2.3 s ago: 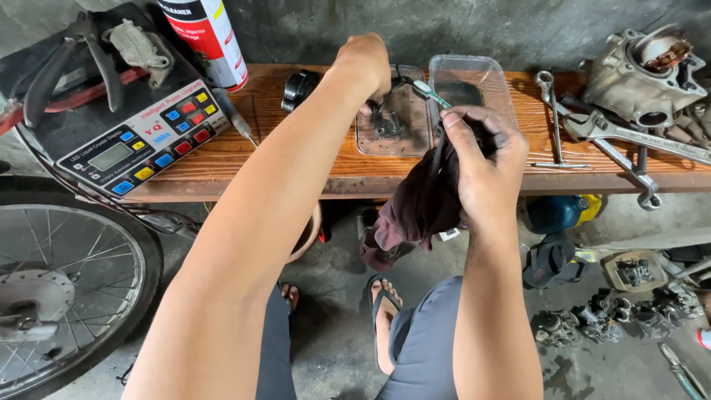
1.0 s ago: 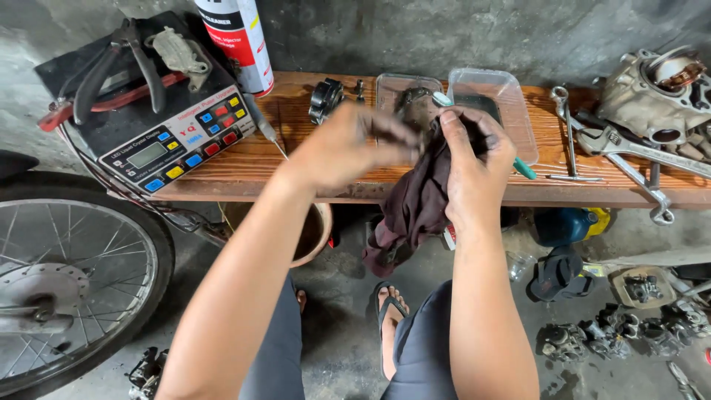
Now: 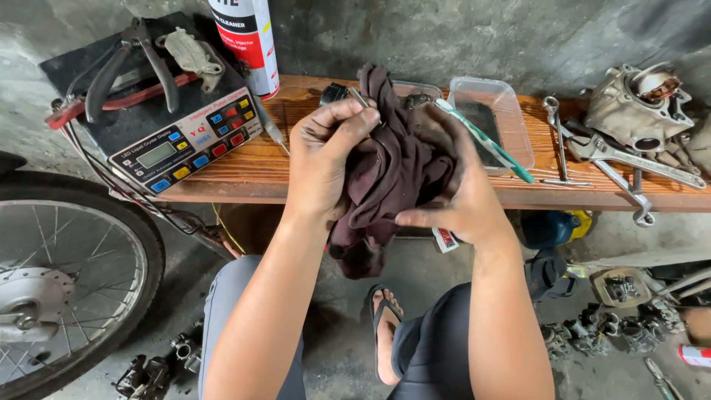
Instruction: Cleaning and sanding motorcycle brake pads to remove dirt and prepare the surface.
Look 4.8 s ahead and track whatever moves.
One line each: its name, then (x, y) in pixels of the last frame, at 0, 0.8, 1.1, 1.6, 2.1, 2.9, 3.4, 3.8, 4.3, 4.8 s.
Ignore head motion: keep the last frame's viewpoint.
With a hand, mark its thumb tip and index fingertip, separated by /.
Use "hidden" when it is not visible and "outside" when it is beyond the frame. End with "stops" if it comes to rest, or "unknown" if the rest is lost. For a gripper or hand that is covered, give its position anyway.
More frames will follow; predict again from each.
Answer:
maroon cloth rag: (383, 178) (310, 169) (368, 184) (419, 162) (364, 175) (359, 174) (418, 209) (339, 169) (418, 209) (405, 205)
small metal pin: (359, 98) (147, 57) (297, 78) (297, 101) (298, 122) (234, 112) (219, 117) (206, 122) hidden hidden
left hand: (371, 115)/(366, 112) (172, 70)/(191, 63) (313, 106)/(306, 95) (442, 183)/(402, 128) (353, 122)/(322, 124) (294, 104)/(259, 107) (406, 172)/(388, 156) (280, 107)/(232, 125) (390, 157)/(371, 145) (388, 166)/(364, 134)
right hand: (391, 230)/(429, 110) (448, 219)/(446, 203) (478, 166)/(474, 142) (476, 142)/(485, 89) (399, 230)/(416, 198) (453, 200)/(463, 178) (490, 118)/(485, 118) (434, 206)/(448, 171) (505, 112)/(491, 108) (385, 150)/(398, 141)

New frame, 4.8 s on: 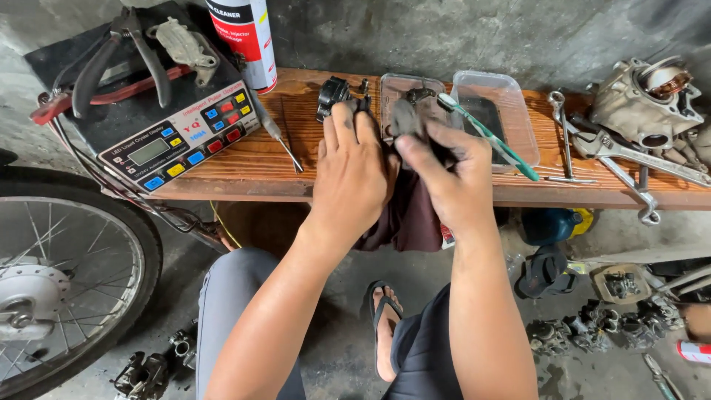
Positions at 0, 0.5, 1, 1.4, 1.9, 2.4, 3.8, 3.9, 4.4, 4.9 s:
maroon cloth rag: (409, 200) (408, 204) (393, 205) (385, 207) (381, 203) (392, 209) (396, 204) stops
small metal pin: hidden hidden (387, 124) hidden hidden hidden (389, 129) (392, 133) (391, 142) (390, 147)
left hand: (391, 160)/(367, 127) (398, 136)/(404, 120) (391, 130)/(391, 123) (393, 132)/(394, 134) (391, 135)/(391, 149) (400, 145)/(406, 124) (387, 133)/(386, 122) (389, 138)/(393, 127) (390, 146)/(393, 135) (387, 144)/(393, 133)
right hand: (389, 144)/(403, 134) (433, 113)/(429, 124) (411, 135)/(411, 122) (397, 134)/(404, 123) (399, 127)/(398, 122) (415, 128)/(412, 160) (386, 145)/(405, 128) (390, 148)/(408, 133) (400, 153)/(416, 142) (396, 152)/(403, 139)

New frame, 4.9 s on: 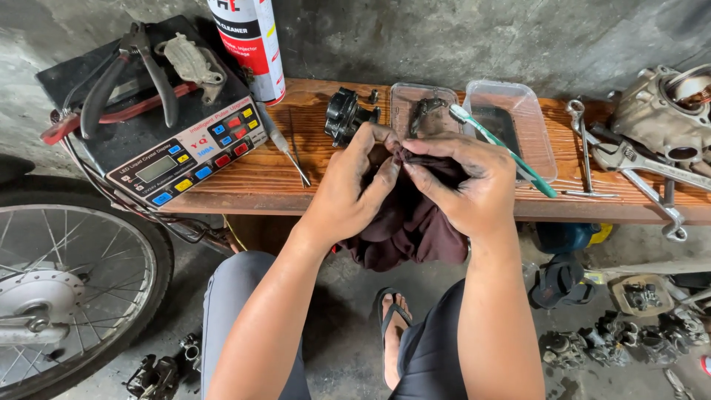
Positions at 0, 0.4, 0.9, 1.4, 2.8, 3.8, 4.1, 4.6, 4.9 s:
maroon cloth rag: (405, 222) (407, 221) (412, 223) (417, 224) (407, 221) (403, 219) (402, 215) (416, 214) (425, 215)
small metal pin: (397, 160) (399, 155) (401, 150) (404, 145) hidden (393, 138) hidden hidden hidden
left hand: (394, 156)/(400, 146) (387, 160)/(398, 161) (383, 149)/(384, 176) (413, 156)/(417, 138) (394, 148)/(396, 142) (390, 144)/(391, 136) (365, 130)/(361, 122) (314, 130)/(313, 123) (308, 147)/(301, 133)
right hand: (404, 164)/(411, 151) (401, 173)/(411, 158) (400, 174)/(407, 161) (420, 160)/(429, 148) (406, 144)/(415, 133) (413, 138)/(417, 128) (428, 125)/(434, 113) (444, 127)/(453, 114) (449, 127)/(460, 114)

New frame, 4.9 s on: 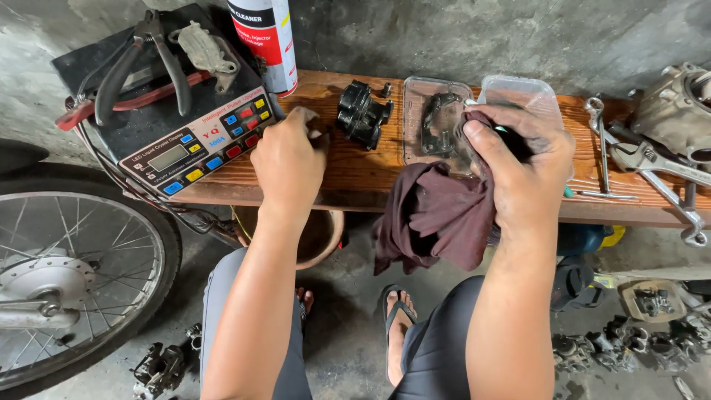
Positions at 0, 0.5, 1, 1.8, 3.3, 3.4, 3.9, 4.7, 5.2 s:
maroon cloth rag: (439, 211) (444, 216) (473, 226) (451, 223) (431, 230) (432, 227) (426, 232) (434, 238) (426, 238)
curved metal caliper bracket: (432, 122) (432, 122) (455, 122) (452, 135) (443, 135) (444, 138) (434, 131) (423, 145) (423, 144)
left hand: (322, 139)/(315, 126) (416, 139)/(408, 110) (455, 148)/(452, 140) (451, 125)/(452, 117) (443, 173)/(446, 149) (439, 175)/(446, 149) (442, 169)/(440, 139) (425, 171)/(425, 146) (426, 175)/(430, 149)
right hand: (468, 122)/(479, 109) (485, 126)/(498, 119) (504, 129)/(517, 123) (485, 129)/(493, 116) (453, 123)/(466, 115) (462, 123)/(472, 117) (445, 131)/(466, 124) (430, 157)/(442, 151) (431, 143)/(444, 140)

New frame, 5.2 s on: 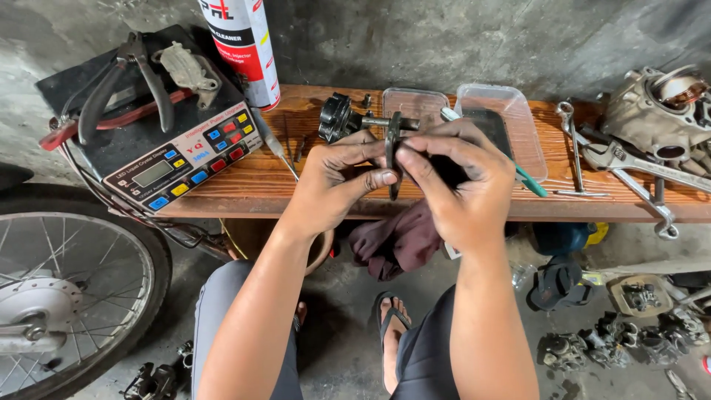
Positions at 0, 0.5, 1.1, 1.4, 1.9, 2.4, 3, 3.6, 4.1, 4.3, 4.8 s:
curved metal caliper bracket: (393, 150) (415, 151) (411, 155) (406, 154) (373, 133) (358, 132) (351, 135) (340, 135) (348, 146) (352, 142) (354, 144)
left hand: (397, 179)/(400, 155) (409, 186)/(411, 166) (416, 192)/(416, 162) (420, 186)/(417, 155) (374, 154)/(374, 132) (363, 147)/(363, 125) (363, 152)/(356, 126) (342, 149)/(333, 117) (350, 159)/(343, 127) (358, 158)/(351, 127) (361, 156)/(356, 121)
right hand: (398, 149)/(410, 146) (432, 127)/(441, 127) (415, 135)/(429, 134) (411, 139)/(429, 134) (398, 172)/(406, 166) (392, 165)/(398, 164) (382, 161)/(382, 158) (427, 137)/(435, 137) (438, 124)/(450, 121) (422, 148)/(435, 146) (434, 140)/(445, 139)

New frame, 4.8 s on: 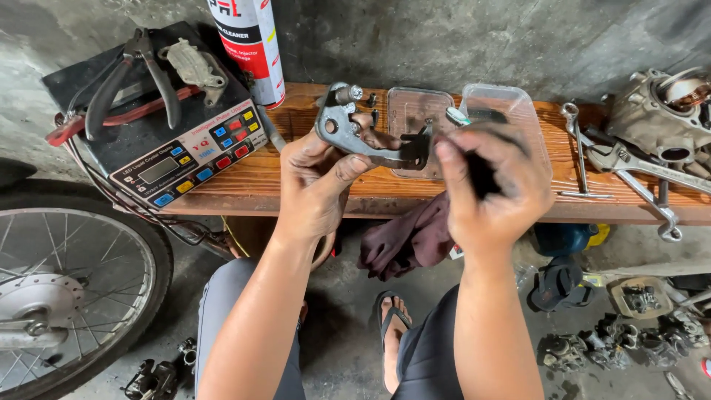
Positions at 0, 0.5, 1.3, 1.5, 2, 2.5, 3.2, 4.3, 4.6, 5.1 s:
maroon cloth rag: (411, 237) (409, 237) (410, 239) (411, 237) (389, 246) (370, 247) (392, 246) (396, 260) (435, 235) (405, 244)
curved metal caliper bracket: (363, 143) (358, 143) (365, 147) (364, 146) (355, 135) (359, 139) (359, 122) (385, 154) (393, 164) (413, 191)
left hand: (369, 155)/(365, 120) (360, 152)/(357, 122) (369, 158)/(367, 123) (361, 156)/(362, 124) (360, 149)/(356, 119) (376, 156)/(366, 125) (379, 153)/(366, 128) (373, 158)/(356, 102) (376, 160)/(373, 106) (402, 179)/(407, 130)
right hand: (444, 140)/(455, 139) (443, 127)/(453, 128) (437, 138)/(449, 138) (449, 129)/(459, 128) (388, 156)/(399, 159) (386, 155)/(397, 156) (397, 165)/(408, 142) (405, 194)/(404, 177) (491, 156)/(495, 112) (417, 166)/(425, 152)

